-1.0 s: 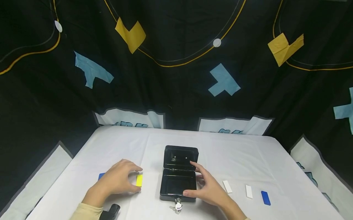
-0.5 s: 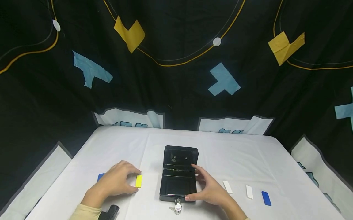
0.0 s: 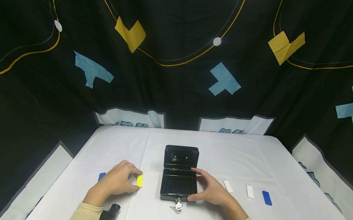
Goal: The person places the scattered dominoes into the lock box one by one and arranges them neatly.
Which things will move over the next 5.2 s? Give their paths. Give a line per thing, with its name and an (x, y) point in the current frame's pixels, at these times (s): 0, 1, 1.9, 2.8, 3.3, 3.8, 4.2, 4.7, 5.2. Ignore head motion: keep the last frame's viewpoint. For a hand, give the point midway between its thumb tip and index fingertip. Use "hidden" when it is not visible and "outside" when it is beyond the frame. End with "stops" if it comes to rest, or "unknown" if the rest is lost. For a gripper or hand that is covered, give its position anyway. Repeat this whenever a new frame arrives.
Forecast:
yellow domino: (140, 181) (174, 181) (190, 184) stops
left hand: (137, 180) (170, 181) (186, 185) (188, 184) (189, 185) (186, 182) (178, 181) (146, 172) (123, 179)

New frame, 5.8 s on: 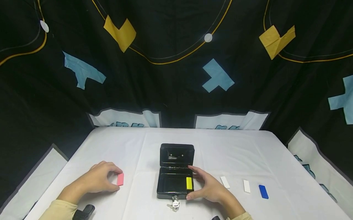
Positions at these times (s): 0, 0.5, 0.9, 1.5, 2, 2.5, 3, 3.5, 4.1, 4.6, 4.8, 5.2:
pink domino: (120, 179) (121, 177) (128, 173) (144, 171) (159, 173) (175, 178) (181, 182) (184, 183) stops
left hand: (118, 181) (119, 178) (126, 173) (141, 170) (156, 172) (172, 178) (177, 181) (180, 181) (181, 183) (180, 182) (180, 181) (177, 181)

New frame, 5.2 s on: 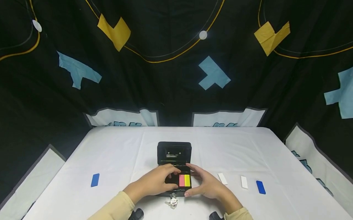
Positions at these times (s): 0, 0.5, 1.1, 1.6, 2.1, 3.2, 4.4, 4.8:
blue domino: (95, 180) (95, 180) (95, 180) (95, 180) hidden (94, 180) (122, 173) (143, 176)
left hand: (175, 179) (168, 176) (158, 175) (147, 176) (125, 174) (96, 179) (124, 172) (144, 176)

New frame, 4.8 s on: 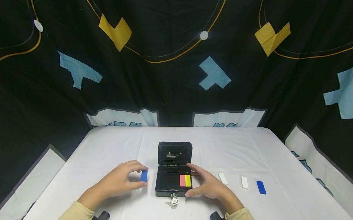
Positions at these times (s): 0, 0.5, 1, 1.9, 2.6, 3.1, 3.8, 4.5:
blue domino: (144, 176) (170, 182) (176, 179) stops
left hand: (144, 176) (169, 180) (174, 178) (175, 181) (176, 181) (176, 177) (163, 169) (164, 175)

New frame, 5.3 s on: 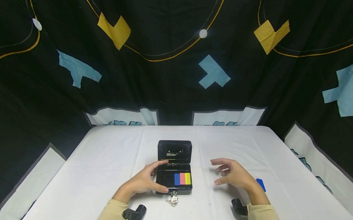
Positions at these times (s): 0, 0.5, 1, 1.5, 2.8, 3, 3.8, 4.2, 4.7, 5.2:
white domino: (223, 177) (223, 177) (223, 177) (216, 175) (172, 174) (168, 177) (159, 179) stops
right hand: (207, 170) (216, 175) (216, 177) (209, 175) (167, 175) (163, 179) (156, 181) (158, 179) (170, 171) (183, 171)

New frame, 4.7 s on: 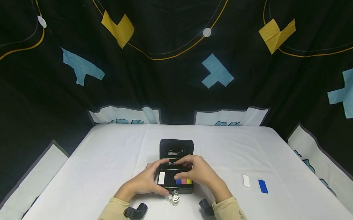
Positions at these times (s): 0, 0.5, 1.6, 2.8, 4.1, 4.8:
white domino: (247, 181) (247, 181) (247, 181) (241, 178) (201, 171) (172, 176)
right hand: (171, 170) (184, 171) (232, 175) (233, 179) (195, 171) (167, 176)

